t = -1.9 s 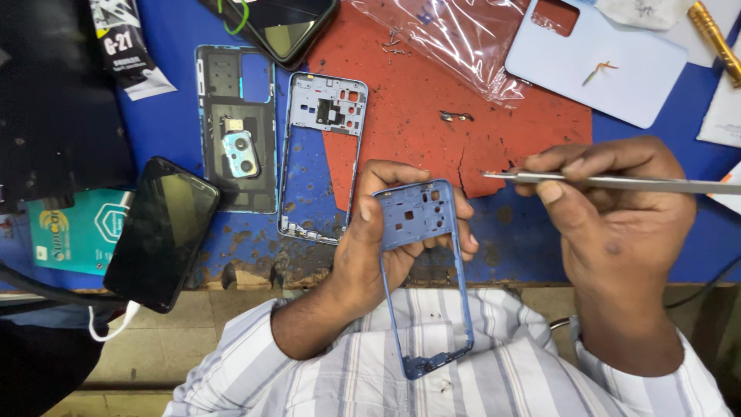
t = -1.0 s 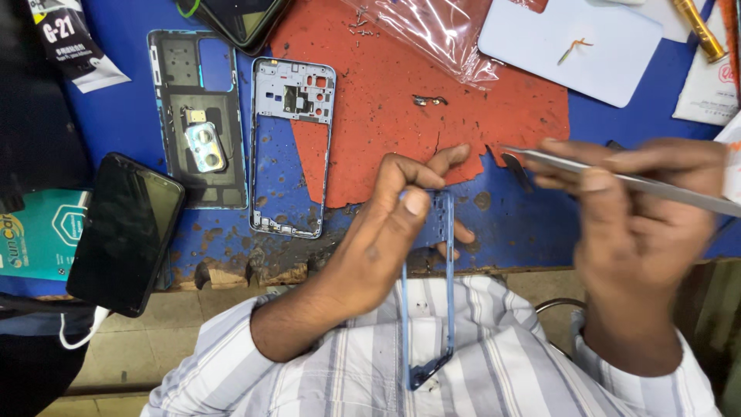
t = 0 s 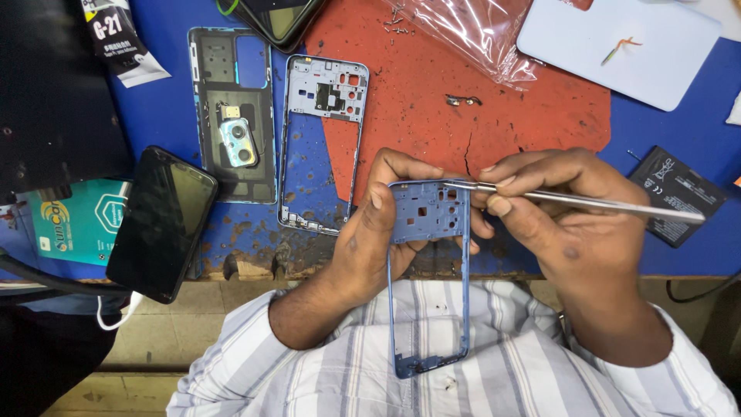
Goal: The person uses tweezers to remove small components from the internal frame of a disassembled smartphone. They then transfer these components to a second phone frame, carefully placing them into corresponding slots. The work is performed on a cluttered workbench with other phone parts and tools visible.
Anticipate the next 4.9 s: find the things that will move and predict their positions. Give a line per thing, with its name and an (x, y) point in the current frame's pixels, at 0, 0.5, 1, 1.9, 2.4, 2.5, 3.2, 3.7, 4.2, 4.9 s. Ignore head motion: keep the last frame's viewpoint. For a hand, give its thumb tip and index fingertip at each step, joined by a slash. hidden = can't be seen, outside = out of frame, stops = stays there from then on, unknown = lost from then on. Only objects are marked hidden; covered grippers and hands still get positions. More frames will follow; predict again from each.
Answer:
dark blue phone frame: (430, 276) (425, 279) (418, 282) (431, 279) (431, 279) (430, 276) (426, 263) (438, 263) (444, 262) (450, 262)
metal tweezers: (574, 200) (579, 168) (570, 163) (506, 248) (489, 256) (520, 243) (590, 117) (632, 73) (614, 69) (611, 204)
small black flex component with gold contacts: (463, 101) (463, 101) (463, 101) (463, 101) (463, 101) (463, 101) (463, 101) (463, 101) (464, 103) (463, 182)
left hand: (378, 190)/(430, 187) (379, 187)/(436, 193) (390, 188)/(448, 209) (399, 193)/(451, 188) (414, 186)/(456, 190) (404, 181)/(454, 184) (374, 185)/(423, 177) (418, 198)/(437, 167) (436, 204)/(449, 167) (453, 200)/(467, 164)
right hand: (504, 199)/(517, 188) (510, 183)/(527, 178) (519, 188)/(528, 182) (484, 216)/(487, 191) (474, 218)/(481, 200) (479, 210)/(490, 197) (587, 117)/(558, 91) (553, 79)/(567, 68) (521, 75)/(542, 64) (526, 188)/(556, 179)

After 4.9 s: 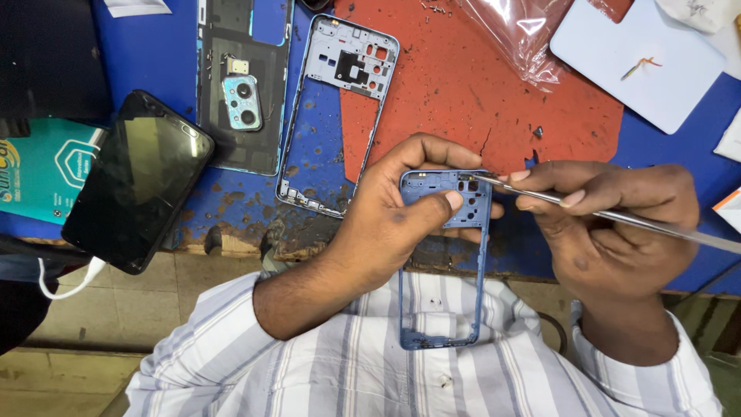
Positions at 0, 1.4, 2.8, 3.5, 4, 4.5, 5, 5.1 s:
metal tweezers: (614, 215) (593, 181) (591, 164) (596, 179) (601, 244) (623, 221) (588, 252) (589, 252)
left hand: (455, 196)/(473, 161) (459, 184)/(480, 151) (464, 184)/(480, 155) (468, 183)/(473, 158) (470, 179)/(463, 172) (466, 181)/(473, 164) (468, 192)/(466, 149) (469, 192)/(466, 146)
right hand: (530, 192)/(564, 185) (539, 165)/(550, 172) (541, 161)/(546, 166) (535, 169)/(546, 169) (514, 205)/(556, 213) (586, 208)/(598, 205) (516, 213)/(552, 216) (514, 211)/(552, 214)

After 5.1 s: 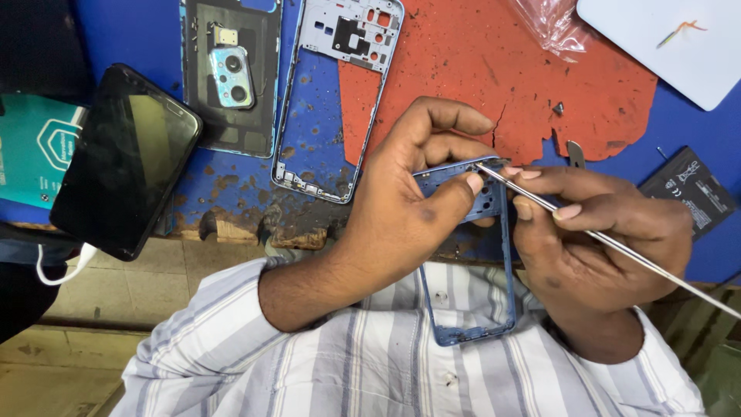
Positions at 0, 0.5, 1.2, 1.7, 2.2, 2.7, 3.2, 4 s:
metal tweezers: (609, 241) (607, 221) (605, 230) (602, 234) (609, 228) (615, 228) (614, 237) (623, 235)
right hand: (528, 196)/(569, 200) (538, 192)/(583, 196) (539, 197)/(578, 203) (531, 199)/(574, 202) (545, 195)/(596, 195) (548, 189)/(581, 188) (549, 190)/(600, 188) (556, 197)/(630, 207)

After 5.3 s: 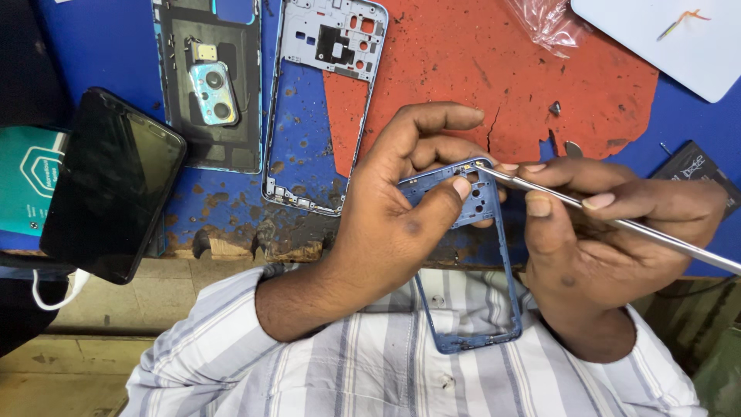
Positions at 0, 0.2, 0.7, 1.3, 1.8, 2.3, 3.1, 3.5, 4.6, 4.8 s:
metal tweezers: (614, 220) (616, 212) (617, 215) (613, 239) (613, 239) (611, 241) (605, 245) (604, 250) (618, 256) (618, 255)
right hand: (545, 190)/(598, 187) (542, 182)/(600, 177) (552, 183)/(604, 186) (531, 195)/(591, 193) (536, 195)/(592, 194) (535, 199)/(592, 199) (529, 201)/(593, 203) (527, 203)/(590, 202) (543, 207)/(602, 211) (540, 207)/(603, 213)

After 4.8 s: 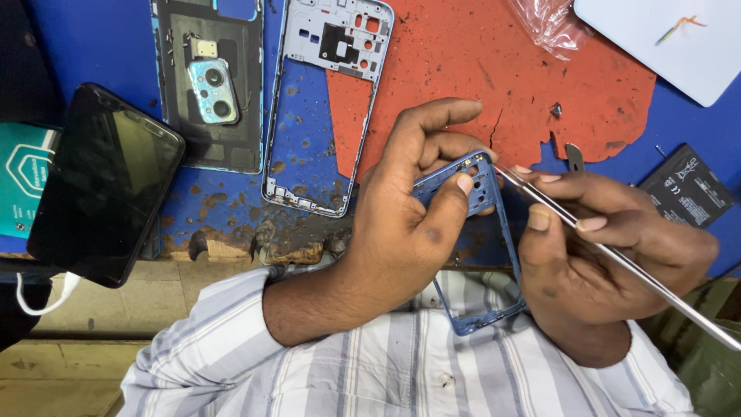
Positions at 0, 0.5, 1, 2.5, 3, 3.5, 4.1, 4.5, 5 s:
dark blue phone frame: (469, 241) (468, 241) (469, 243) (491, 220) (502, 208) (495, 217) (492, 224) (430, 223) (428, 225)
metal tweezers: (617, 256) (606, 258) (600, 265) (641, 225) (627, 159) (609, 155) (610, 143) (631, 176) (607, 191)
small black flex component with gold contacts: (474, 160) (474, 159) (474, 160) (466, 137) (463, 122) (464, 128) (465, 125) (475, 143) (472, 144)
left hand: (466, 178)/(467, 114) (466, 176)/(468, 116) (469, 180)/(483, 118) (465, 157)/(483, 115) (491, 240)/(465, 87) (472, 233)/(458, 105) (451, 217)/(461, 107) (397, 153)/(460, 118) (391, 152)/(459, 133)
right hand: (540, 208)/(602, 214) (533, 201)/(594, 212) (528, 204)/(592, 219) (598, 208)/(650, 203) (585, 149)/(627, 143) (538, 136)/(589, 131) (552, 136)/(599, 127) (578, 156)/(613, 163) (535, 169)/(578, 164)

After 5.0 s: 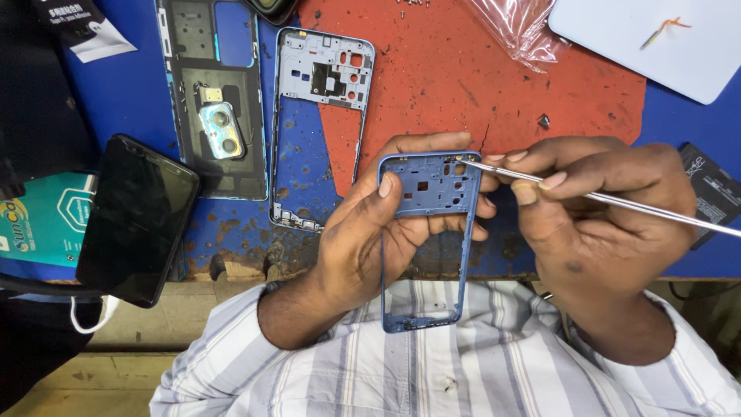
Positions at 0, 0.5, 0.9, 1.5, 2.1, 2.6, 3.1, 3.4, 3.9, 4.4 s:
dark blue phone frame: (427, 239) (427, 238) (428, 239) (433, 236) (436, 235) (442, 261) (500, 157) (494, 150) stops
metal tweezers: (602, 197) (595, 223) (601, 200) (595, 241) (503, 226) (623, 145) (665, 52) (667, 143) (671, 140) (654, 146)
silver-lavender phone frame: (322, 131) (322, 131) (322, 131) (322, 131) (322, 131) (322, 131) (341, 126) (366, 158) (387, 164) (385, 176)
left hand: (385, 173)/(453, 147) (386, 170)/(450, 146) (387, 169)/(457, 149) (397, 168)/(461, 144) (407, 169)/(469, 151) (436, 206)/(480, 122) (391, 131)/(315, 42) (404, 196)/(399, 115) (404, 208)/(398, 143) (398, 226)/(410, 161)
right hand: (529, 179)/(572, 171) (511, 191)/(541, 190) (529, 181)/(569, 175) (522, 199)/(514, 197) (487, 196)/(471, 150) (534, 163)/(544, 151) (598, 66)/(605, 56) (718, 116)/(653, 123) (627, 153)/(652, 152) (624, 163)/(637, 153)

